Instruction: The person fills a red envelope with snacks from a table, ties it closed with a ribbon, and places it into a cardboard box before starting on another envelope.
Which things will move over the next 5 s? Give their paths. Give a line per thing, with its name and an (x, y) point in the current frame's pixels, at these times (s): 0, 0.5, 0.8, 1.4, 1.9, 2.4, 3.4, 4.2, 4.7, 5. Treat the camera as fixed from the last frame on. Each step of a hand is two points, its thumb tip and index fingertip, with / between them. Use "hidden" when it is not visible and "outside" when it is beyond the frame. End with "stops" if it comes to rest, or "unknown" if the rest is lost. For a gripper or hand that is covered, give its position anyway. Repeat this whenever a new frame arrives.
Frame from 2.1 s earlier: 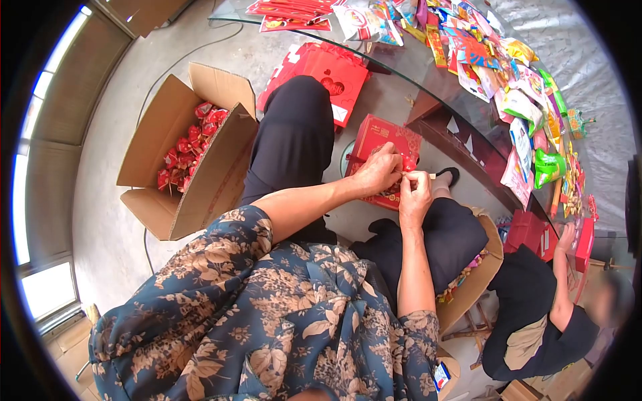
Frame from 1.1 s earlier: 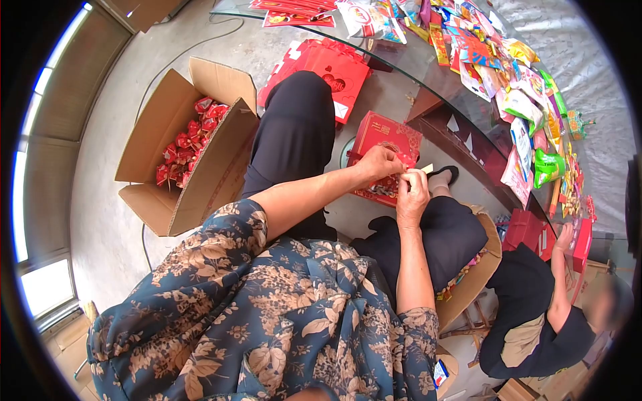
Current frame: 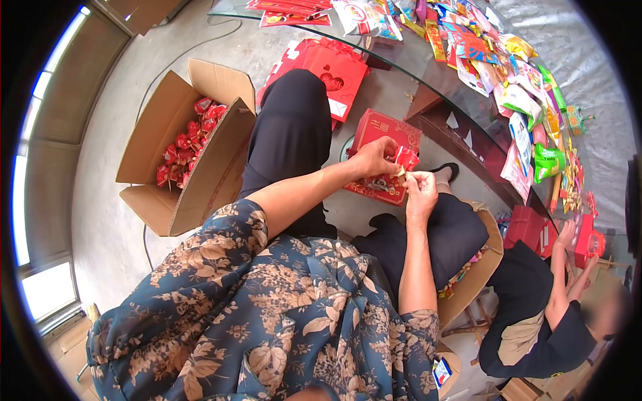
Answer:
left hand: (397, 168)/(393, 148) (392, 174)/(394, 151) (395, 168)/(389, 153) (391, 167)/(391, 149) (393, 170)/(392, 158) (403, 165)/(397, 157) (395, 149)/(390, 149) (390, 167)/(389, 160) (391, 170)/(390, 167) (392, 169)/(390, 166)
right hand: (408, 174)/(412, 177) (401, 177)/(408, 175) (395, 181)/(399, 183) (392, 189)/(395, 193) (405, 171)/(404, 176) (403, 170)/(401, 169) (403, 179)/(403, 184) (406, 177)/(406, 177) stops

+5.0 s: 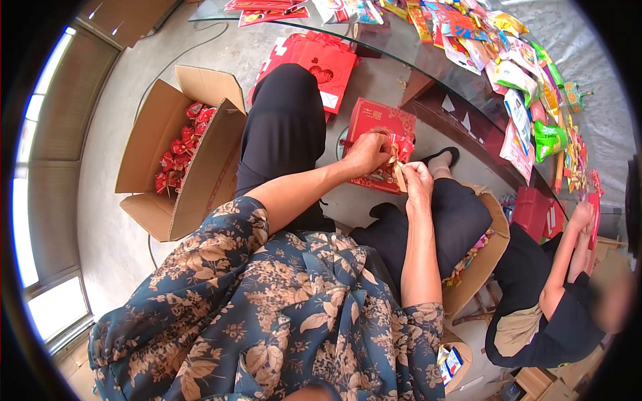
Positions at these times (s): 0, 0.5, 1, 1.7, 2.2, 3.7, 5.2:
red drawstring gift pouch with gold ribbon: (393, 156) (393, 155) (394, 154) (392, 154) (397, 153) (393, 154) (408, 151)
left hand: (386, 156)/(384, 153) (386, 155)/(383, 152) (386, 155)/(383, 152) (385, 153)/(382, 149) (400, 146)/(389, 141) (382, 136)/(378, 137) (400, 151)/(402, 135)
right hand: (403, 164)/(403, 166) (402, 163)/(401, 166) (396, 165)/(399, 166) (399, 167)/(400, 170) (396, 166)/(398, 169) (401, 170)/(396, 176) (427, 156)/(420, 154)

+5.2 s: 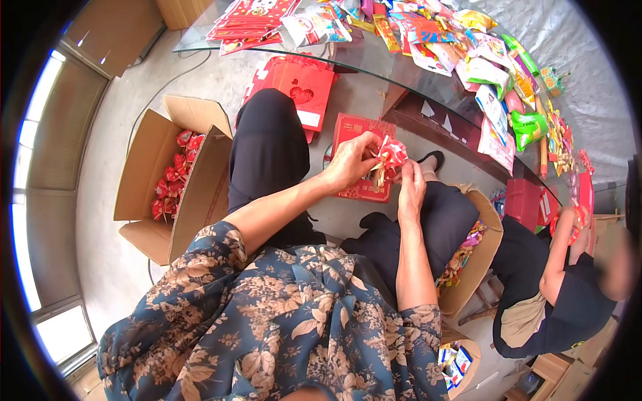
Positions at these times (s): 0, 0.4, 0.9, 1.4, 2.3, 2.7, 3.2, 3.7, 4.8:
red drawstring gift pouch with gold ribbon: (387, 159) (372, 160) (323, 88) (136, 145) (161, 215) (186, 219) (212, 222) hidden hidden
left hand: (379, 160)/(379, 145) (370, 162)/(372, 141) (312, 93)/(306, 79) (131, 146)/(127, 139) (153, 222)/(155, 217) (178, 234)/(181, 232) (210, 230)/(210, 225) (204, 235)/(206, 229) (326, 91)/(328, 89)
right hand: (406, 161)/(400, 160) (380, 167)/(381, 162) (405, 163)/(401, 159) (383, 167)/(380, 164) (375, 172)/(371, 170) (380, 175)/(377, 173) (376, 179)/(375, 178) (358, 182)/(355, 181) (401, 164)/(395, 161)

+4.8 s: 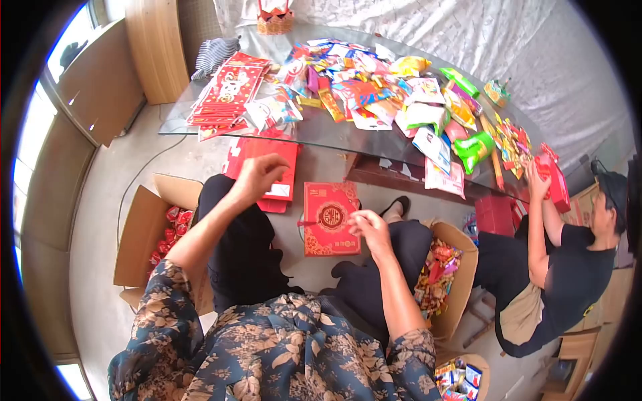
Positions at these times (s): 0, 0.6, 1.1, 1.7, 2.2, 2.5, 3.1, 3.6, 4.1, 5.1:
red lion-print gift pouch: (234, 84) (234, 84) (236, 79) (261, 91) (309, 223) (339, 211) (337, 214) (332, 203) (329, 200) (329, 210)
left hand: (283, 169)/(285, 167) (240, 114)/(240, 114) (230, 101)/(231, 102) (261, 129)/(269, 120) (321, 254)/(331, 249) (316, 178)/(323, 170) (327, 196)/(332, 190) (327, 205)/(331, 200) (325, 214)/(331, 207) (327, 216)/(328, 210)
right hand: (357, 216)/(351, 215) (370, 218)/(366, 218) (362, 222)/(358, 223) (360, 191)/(339, 192) (326, 214)/(321, 208) (354, 217)/(349, 214) (356, 227)/(352, 222) (350, 199)/(353, 188) (358, 199)/(354, 191) (343, 215)/(339, 211)

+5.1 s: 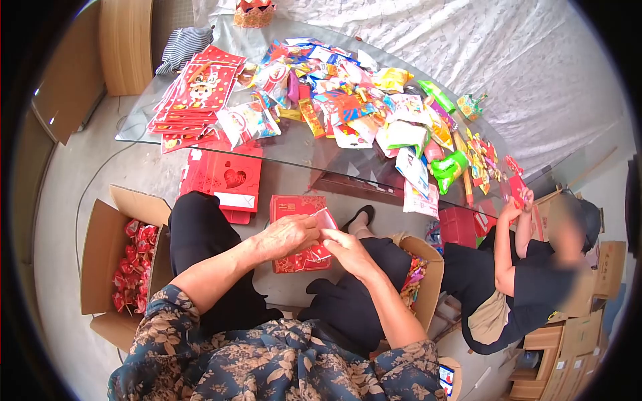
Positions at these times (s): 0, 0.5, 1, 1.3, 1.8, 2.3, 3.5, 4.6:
red lion-print gift pouch: (312, 239) (319, 227) (319, 215) (320, 214) (321, 214) (312, 205) (312, 236) (312, 216)
blue and orange snack packet: (346, 106) (346, 106) (346, 106) (342, 105) (342, 93) (388, 97) (337, 204) (360, 209)
left hand: (309, 244)/(310, 238) (312, 238)/(309, 232) (316, 227)/(310, 223) (316, 226)/(312, 221) (315, 228)/(313, 222) (322, 207)/(321, 181) (317, 209)/(329, 197) (320, 219)/(314, 203)
right hand: (325, 242)/(319, 236) (365, 182)/(360, 174) (354, 129)/(360, 111) (343, 121)/(348, 103) (353, 107)/(350, 94) (415, 105)/(412, 111) (339, 213)/(341, 205) (371, 209)/(378, 204)

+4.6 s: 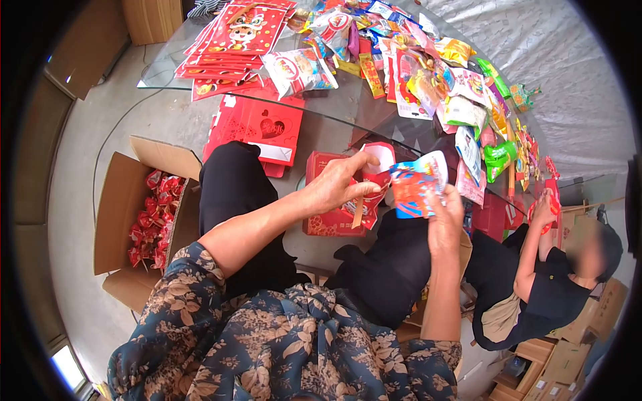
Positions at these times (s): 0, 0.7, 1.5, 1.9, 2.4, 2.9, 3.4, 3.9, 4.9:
red lion-print gift pouch: (367, 187) (350, 189) (324, 190) (323, 190) (375, 198) (374, 193) (367, 183) (367, 181) (363, 202)
blue and orange snack packet: (417, 186) (385, 186) (375, 185) hidden hidden hidden hidden hidden hidden
orange and red snack sticks: (372, 76) (372, 76) (372, 76) (372, 76) (372, 76) (372, 76) (370, 67) (368, 51) (376, 195)
left hand: (376, 192)/(372, 173) (364, 201)/(367, 197) (366, 210)/(367, 206) (361, 202)/(365, 197) (359, 205)/(362, 200) (360, 203)/(363, 198) (354, 198)/(359, 187) (351, 197)/(361, 186) (356, 209)/(362, 206)
right hand: (430, 189)/(437, 184) (395, 196)/(408, 198) (377, 201)/(376, 201) (374, 209)/(373, 213) (397, 213)/(399, 208) (402, 176)/(402, 169) (369, 76)/(379, 62) (369, 62)/(376, 58) (384, 198)/(383, 189)

